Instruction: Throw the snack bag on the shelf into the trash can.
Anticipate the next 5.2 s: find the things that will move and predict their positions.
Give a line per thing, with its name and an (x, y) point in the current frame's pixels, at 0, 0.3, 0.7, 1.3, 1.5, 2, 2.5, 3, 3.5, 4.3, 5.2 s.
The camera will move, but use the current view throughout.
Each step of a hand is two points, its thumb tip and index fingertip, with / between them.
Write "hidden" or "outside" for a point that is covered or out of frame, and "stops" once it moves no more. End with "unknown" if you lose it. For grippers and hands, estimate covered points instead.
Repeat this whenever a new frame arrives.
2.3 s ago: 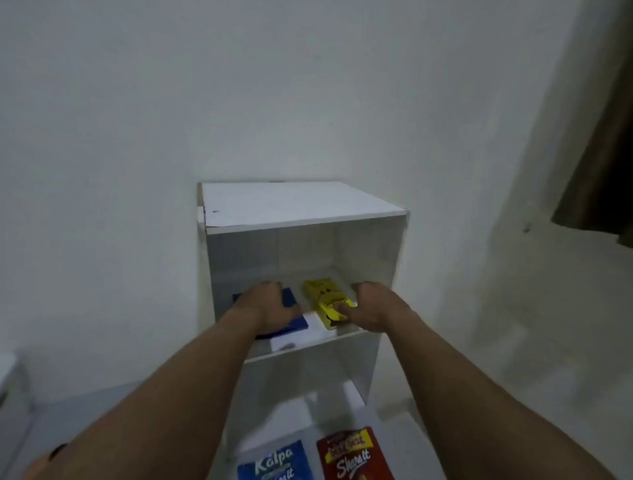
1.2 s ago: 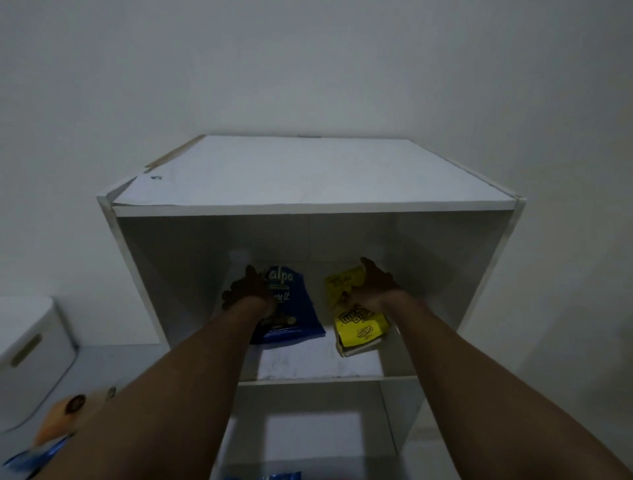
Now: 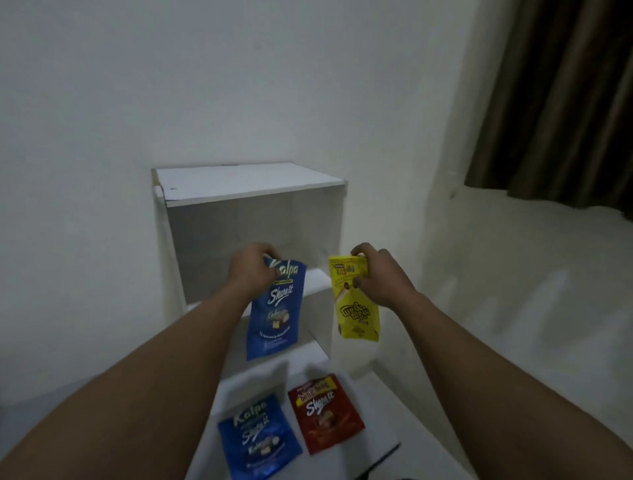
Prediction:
blue Kalpa snack bag: (276, 308) (353, 340) (441, 422) outside outside outside stops
yellow snack bag: (354, 298) (435, 361) (517, 455) outside outside outside stops
blue Kalpa snack bag: (258, 438) (258, 438) (258, 438) (258, 438) (258, 438) (258, 438) (258, 438) (258, 438) (258, 438) (249, 440) (321, 390)
red Beng-Beng snack bag: (324, 412) (324, 412) (324, 412) (324, 412) (324, 412) (324, 412) (324, 412) (324, 412) (324, 412) (327, 417) (405, 397)
left hand: (280, 272)/(280, 263) (369, 306)/(370, 288) (464, 383)/(465, 371) (430, 479)/(434, 476) outside (456, 440)/(435, 418) (369, 393)/(350, 378) (279, 410)/(258, 405) (260, 432)/(237, 410) (247, 420)/(242, 410) (320, 363)/(320, 334)
right hand: (358, 278)/(353, 254) (450, 347)/(450, 317) (549, 436)/(543, 404) outside outside (485, 449)/(491, 436) (418, 381)/(424, 360) (328, 390)/(332, 371) (315, 406)/(312, 377) (323, 383)/(314, 379) (413, 375)/(393, 347)

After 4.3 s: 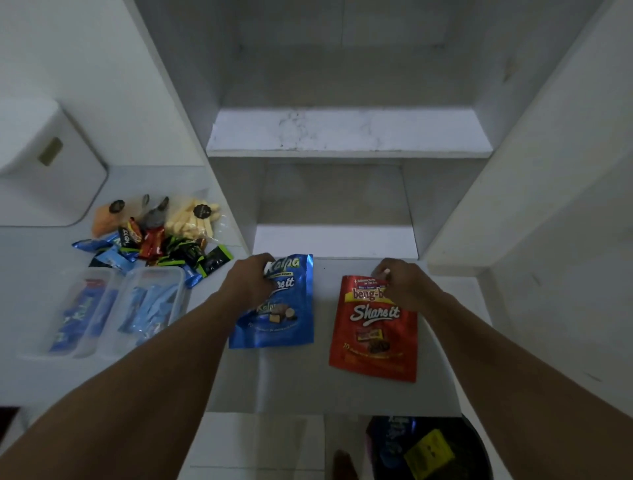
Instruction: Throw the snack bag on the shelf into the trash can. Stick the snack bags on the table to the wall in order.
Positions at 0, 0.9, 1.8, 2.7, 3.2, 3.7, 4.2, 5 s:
blue Kalpa snack bag: (277, 302) (356, 338) outside (407, 468) (407, 468) hidden hidden hidden
red Beng-Beng snack bag: (375, 328) (518, 460) outside outside outside hidden hidden hidden
left hand: (276, 285)/(275, 271) (369, 298)/(397, 248) (474, 472)/(485, 462) outside/(560, 440) (491, 442)/(445, 337) (33, 260)/(41, 194) outside (111, 189)/(116, 173)
right hand: (389, 289)/(379, 278) (570, 435)/(556, 350) outside outside outside (153, 269)/(242, 219) (27, 195)/(94, 171) (126, 200)/(140, 191)

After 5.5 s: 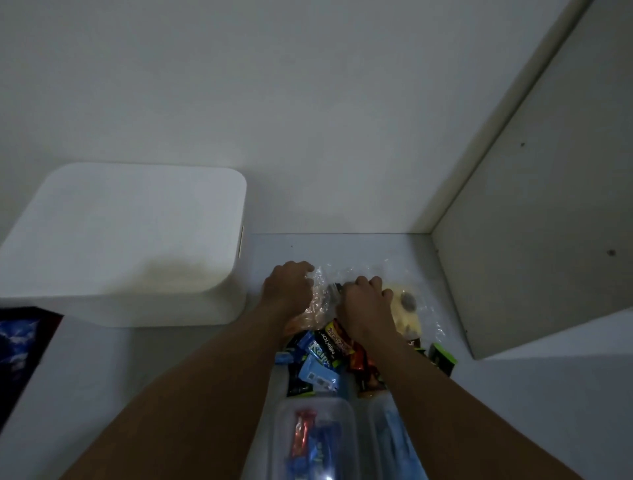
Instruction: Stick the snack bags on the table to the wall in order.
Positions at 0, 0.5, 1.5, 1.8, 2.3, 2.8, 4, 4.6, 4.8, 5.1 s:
clear pouch of orange snacks: (312, 305) (315, 263) outside outside hidden hidden outside outside outside outside
left hand: (307, 278)/(311, 268) (301, 228)/(319, 226) outside outside unknown
right hand: (345, 305)/(346, 295) (364, 239)/(365, 228) outside outside unknown

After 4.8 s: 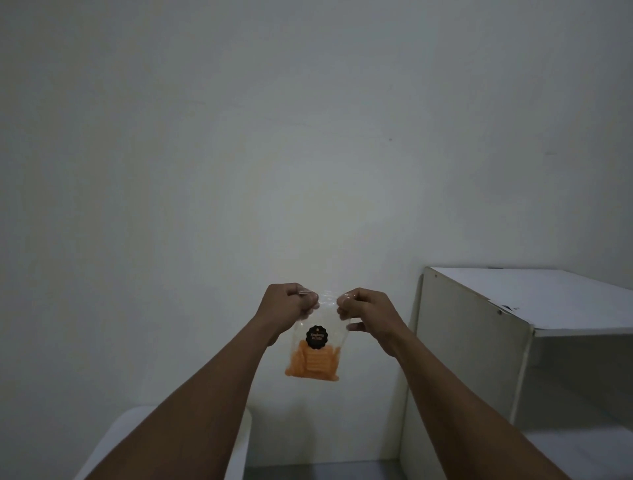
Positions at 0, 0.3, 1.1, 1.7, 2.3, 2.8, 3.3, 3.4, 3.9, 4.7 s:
clear pouch of orange snacks: (316, 339) (322, 345) (319, 348) (321, 343) (308, 348) (320, 351) (318, 390) (317, 404) (304, 442) (298, 453)
left hand: (315, 298)/(316, 302) (317, 294)/(320, 302) (319, 301)/(318, 306) (315, 295)/(297, 300) (318, 313)/(321, 314) (316, 322)/(320, 322) (301, 371)/(302, 364) (300, 396)/(301, 381) (291, 433)/(293, 434) (279, 452)/(273, 451)
right hand: (341, 302)/(340, 307) (342, 305)/(340, 310) (342, 312)/(339, 314) (340, 310)/(333, 310) (329, 312)/(327, 324) (331, 325)/(327, 334) (341, 383)/(331, 388) (339, 397)/(330, 400) (320, 433)/(317, 434) (316, 448)/(321, 438)

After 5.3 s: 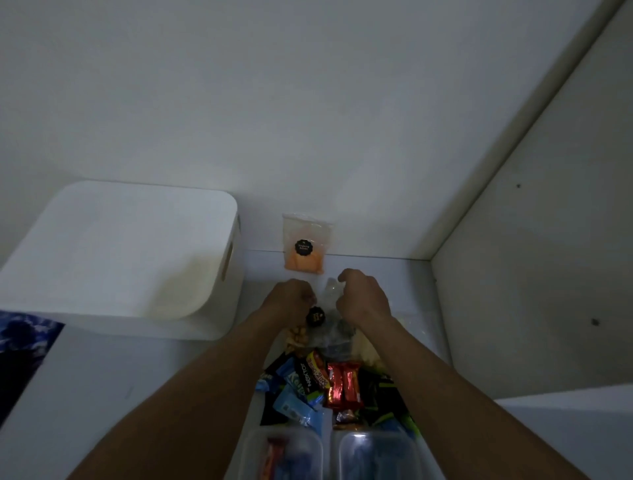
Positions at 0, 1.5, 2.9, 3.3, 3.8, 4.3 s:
clear pouch of golden nuggets: (305, 329) outside outside outside outside outside

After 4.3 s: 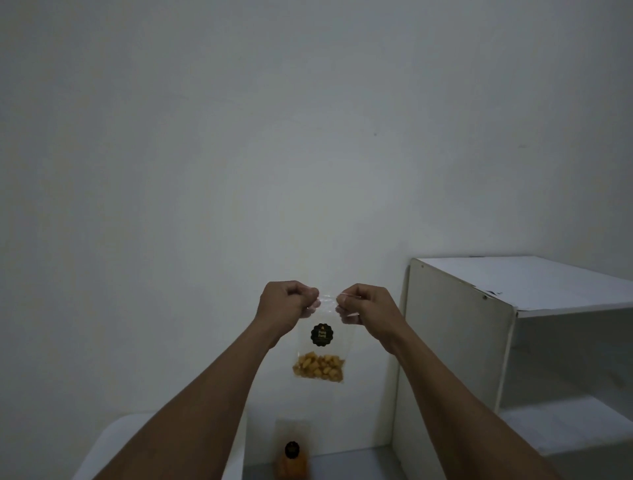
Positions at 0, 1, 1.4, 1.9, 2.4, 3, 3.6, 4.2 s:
clear pouch of golden nuggets: (321, 341) (327, 347) (337, 349) (322, 357) (320, 373) (345, 421) (341, 442) (342, 445)
left hand: (315, 292)/(314, 300) (321, 294)/(317, 303) (326, 307)/(324, 314) (321, 324)/(326, 326) (322, 333)/(322, 337) (332, 414)/(337, 417) (328, 444)/(329, 443) outside
right hand: (341, 300)/(338, 304) (352, 306)/(347, 310) (345, 315)/(338, 319) (339, 330)/(335, 337) (346, 358)/(342, 360) (362, 396)/(359, 403) (363, 433)/(358, 426) outside

